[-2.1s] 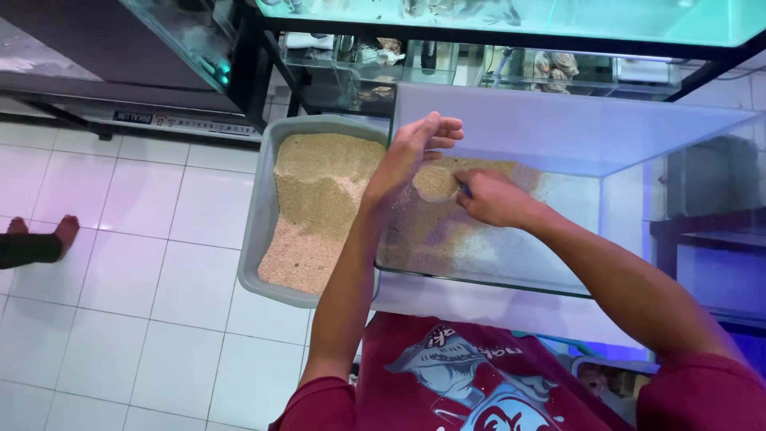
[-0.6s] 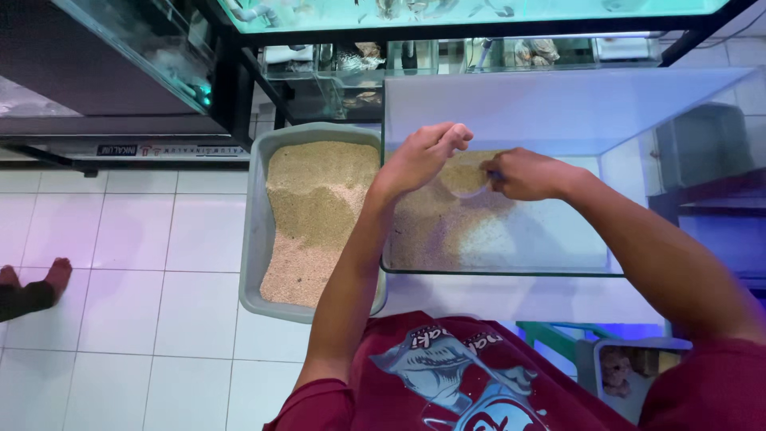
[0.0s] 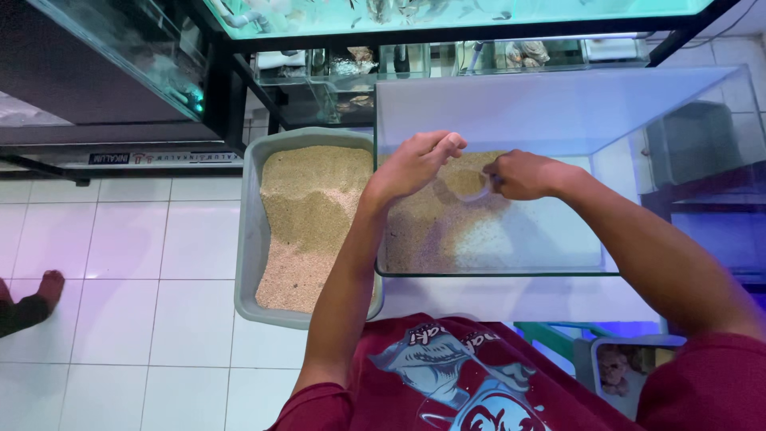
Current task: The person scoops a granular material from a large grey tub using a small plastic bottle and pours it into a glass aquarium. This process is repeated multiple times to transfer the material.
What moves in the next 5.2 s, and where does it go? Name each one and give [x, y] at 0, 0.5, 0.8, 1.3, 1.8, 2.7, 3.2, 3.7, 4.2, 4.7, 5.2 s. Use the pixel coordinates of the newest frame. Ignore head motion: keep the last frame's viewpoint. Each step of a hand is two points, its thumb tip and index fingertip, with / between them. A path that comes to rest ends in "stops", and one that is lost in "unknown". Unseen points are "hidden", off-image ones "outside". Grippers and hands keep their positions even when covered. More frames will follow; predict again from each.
clear plastic bottle scoop with blue cap: [469, 182] [475, 178] [469, 183] [458, 170] [451, 176] [454, 172] [457, 181] [458, 179] [294, 251] [332, 271] [319, 287]
left hand: [455, 137]/[465, 149] [455, 137]/[465, 150] [456, 131]/[466, 141] [454, 139]/[461, 130] [453, 144]/[462, 135] [450, 135]/[460, 128] [451, 136]/[459, 127] [442, 146]/[459, 137] [263, 231]/[278, 221] [267, 277]/[270, 268] [262, 277]/[267, 267]
right hand: [496, 189]/[499, 191] [503, 182]/[505, 187] [491, 188]/[497, 188] [472, 181]/[478, 173] [463, 189]/[465, 175] [464, 184]/[456, 160] [467, 187]/[465, 167] [470, 199]/[464, 158] [314, 266]/[295, 240] [340, 283]/[338, 262] [322, 295]/[329, 278]

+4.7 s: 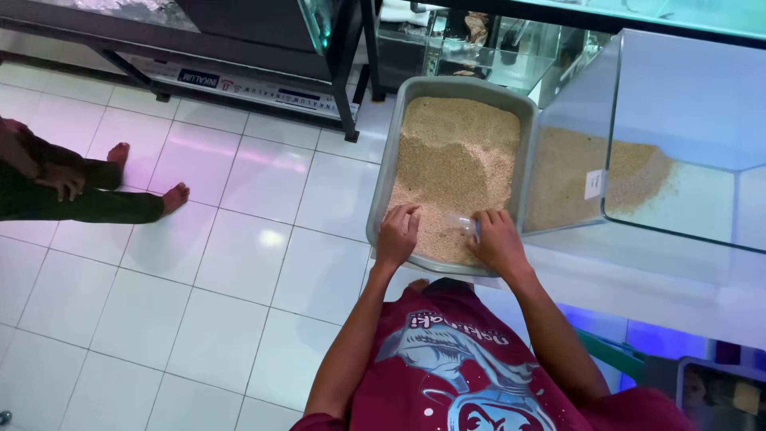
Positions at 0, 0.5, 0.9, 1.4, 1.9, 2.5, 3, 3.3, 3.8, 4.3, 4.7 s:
clear plastic bottle scoop with blue cap: [464, 225] [447, 238] [436, 233] [442, 231] [461, 208] [603, 135] [759, 96] [713, 110] [629, 170] [648, 141] [661, 146]
left hand: [418, 212]/[419, 204] [413, 211]/[416, 203] [411, 210]/[414, 203] [412, 214]/[420, 203] [398, 182]/[431, 162] [540, 91]/[615, 70] [730, 13]/outside [690, 28]/[708, 49] [713, 48]/[732, 64] [689, 72]/[720, 50] [710, 71]/[714, 72]
right hand: [471, 238]/[473, 217] [451, 246]/[458, 231] [440, 237]/[439, 231] [462, 232]/[451, 232] [488, 204]/[474, 208] [657, 125]/[624, 137] outside [760, 94]/[727, 111] [654, 153]/[644, 167] [674, 132]/[662, 145] [695, 126]/[679, 141]

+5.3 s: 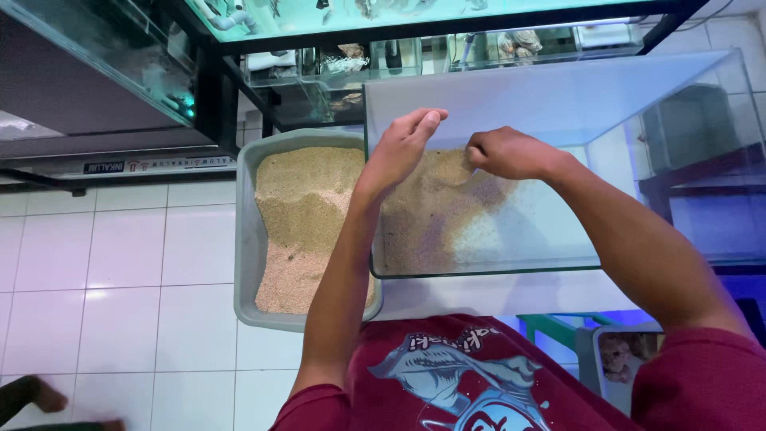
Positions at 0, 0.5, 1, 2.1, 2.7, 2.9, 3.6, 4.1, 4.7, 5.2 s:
clear plastic bottle scoop with blue cap: [452, 168] [466, 169] [476, 165] [493, 150] [511, 147] [514, 144] [519, 139] [516, 141] [452, 151] [413, 159]
left hand: [439, 113]/[452, 110] [443, 122]/[456, 119] [448, 143]/[461, 139] [453, 161]/[463, 157] [454, 164]/[462, 158] [454, 167]/[462, 160] [454, 167]/[462, 161] [453, 163]/[462, 149] [444, 129]/[462, 112] [381, 118]/[418, 119]
right hand: [468, 152]/[474, 164] [478, 153]/[488, 163] [489, 148]/[499, 161] [511, 143]/[522, 156] [528, 135]/[540, 148] [529, 137]/[544, 153] [530, 130]/[558, 146] [517, 137]/[539, 142] [463, 137]/[458, 137] [420, 164]/[420, 137]

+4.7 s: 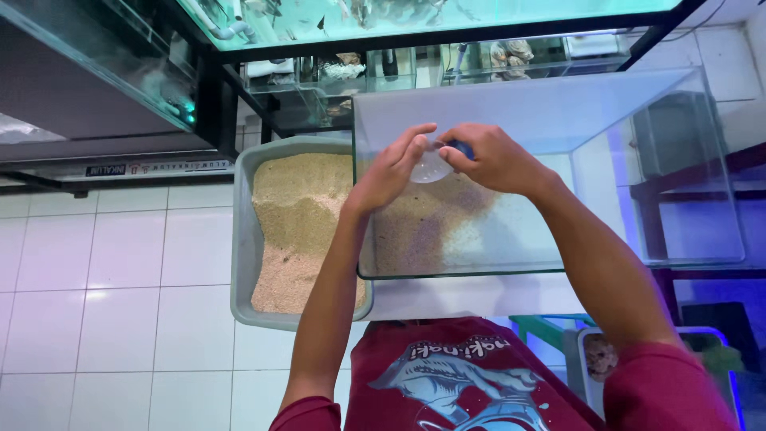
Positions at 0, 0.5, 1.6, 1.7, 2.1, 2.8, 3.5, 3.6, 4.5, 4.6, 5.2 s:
clear plastic bottle scoop with blue cap: [433, 160] [394, 168] [318, 206] [317, 213] [304, 269] [294, 273] [295, 204] [319, 189] [420, 176] [415, 192] [414, 181]
left hand: [424, 140]/[442, 124] [363, 131]/[399, 131] [248, 261]/[260, 249] [249, 267]/[261, 255] [239, 273]/[252, 259] [209, 272]/[245, 248] [249, 163]/[281, 151] [285, 145]/[315, 133] [377, 89]/[408, 94] stops
right hand: [442, 147]/[439, 147] [400, 173]/[400, 148] [327, 220]/[324, 199] [328, 229]/[321, 209] [312, 269]/[315, 259] [309, 269]/[303, 274] [320, 190]/[317, 227] [345, 176]/[340, 210] [441, 181]/[450, 175] [429, 188]/[441, 192] [425, 172]/[440, 182]

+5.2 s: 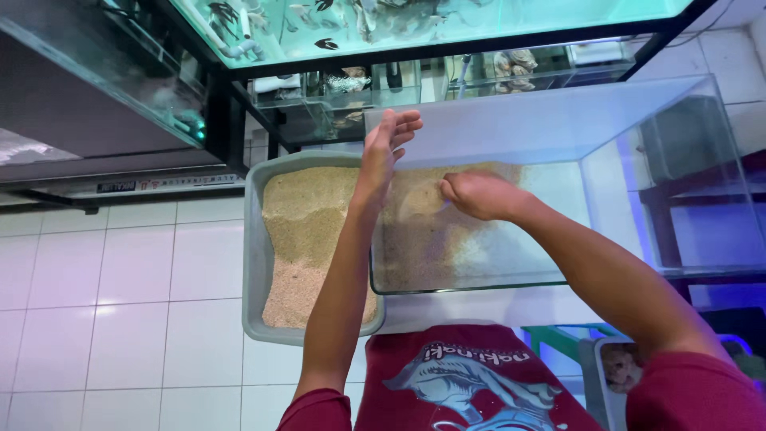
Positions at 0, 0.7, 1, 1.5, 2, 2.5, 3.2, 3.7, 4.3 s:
clear plastic bottle scoop with blue cap: [427, 196] [426, 182] [435, 179] [460, 178] [474, 178] [493, 173] [507, 171] [501, 164] [454, 171]
left hand: [387, 109]/[417, 110] [394, 110]/[423, 111] [407, 112]/[428, 116] [435, 126]/[445, 132] [441, 135]/[450, 143] [442, 140]/[450, 145] [441, 145]/[450, 149] [442, 145]/[451, 148] [446, 154]/[458, 150]
right hand: [439, 187]/[454, 196] [438, 173]/[446, 186] [446, 170]/[457, 181] [473, 173]/[483, 177] [492, 175]/[501, 177] [510, 165]/[524, 177] [510, 156]/[536, 174] [498, 146]/[516, 156] [469, 149]/[460, 150]

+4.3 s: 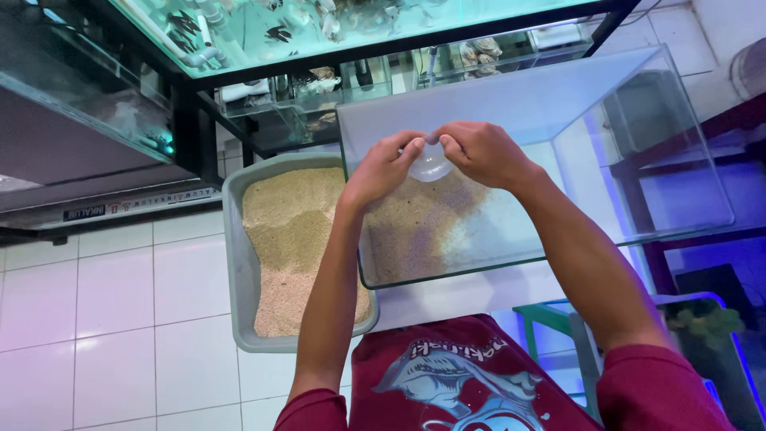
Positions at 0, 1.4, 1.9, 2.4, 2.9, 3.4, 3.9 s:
clear plastic bottle scoop with blue cap: [430, 160] [273, 248] [318, 261] [306, 292] [288, 292] [248, 280] [305, 212]
left hand: [420, 144]/[432, 139] [238, 230]/[254, 220] [270, 279]/[278, 269] [261, 291]/[277, 275] [214, 312]/[250, 273] [172, 289]/[207, 259] [238, 192]/[278, 173]
right hand: [442, 137]/[433, 139] [298, 264]/[277, 239] [332, 270]/[327, 258] [316, 296]/[325, 293] [299, 286]/[302, 294] [261, 267]/[276, 281] [328, 192]/[338, 225]

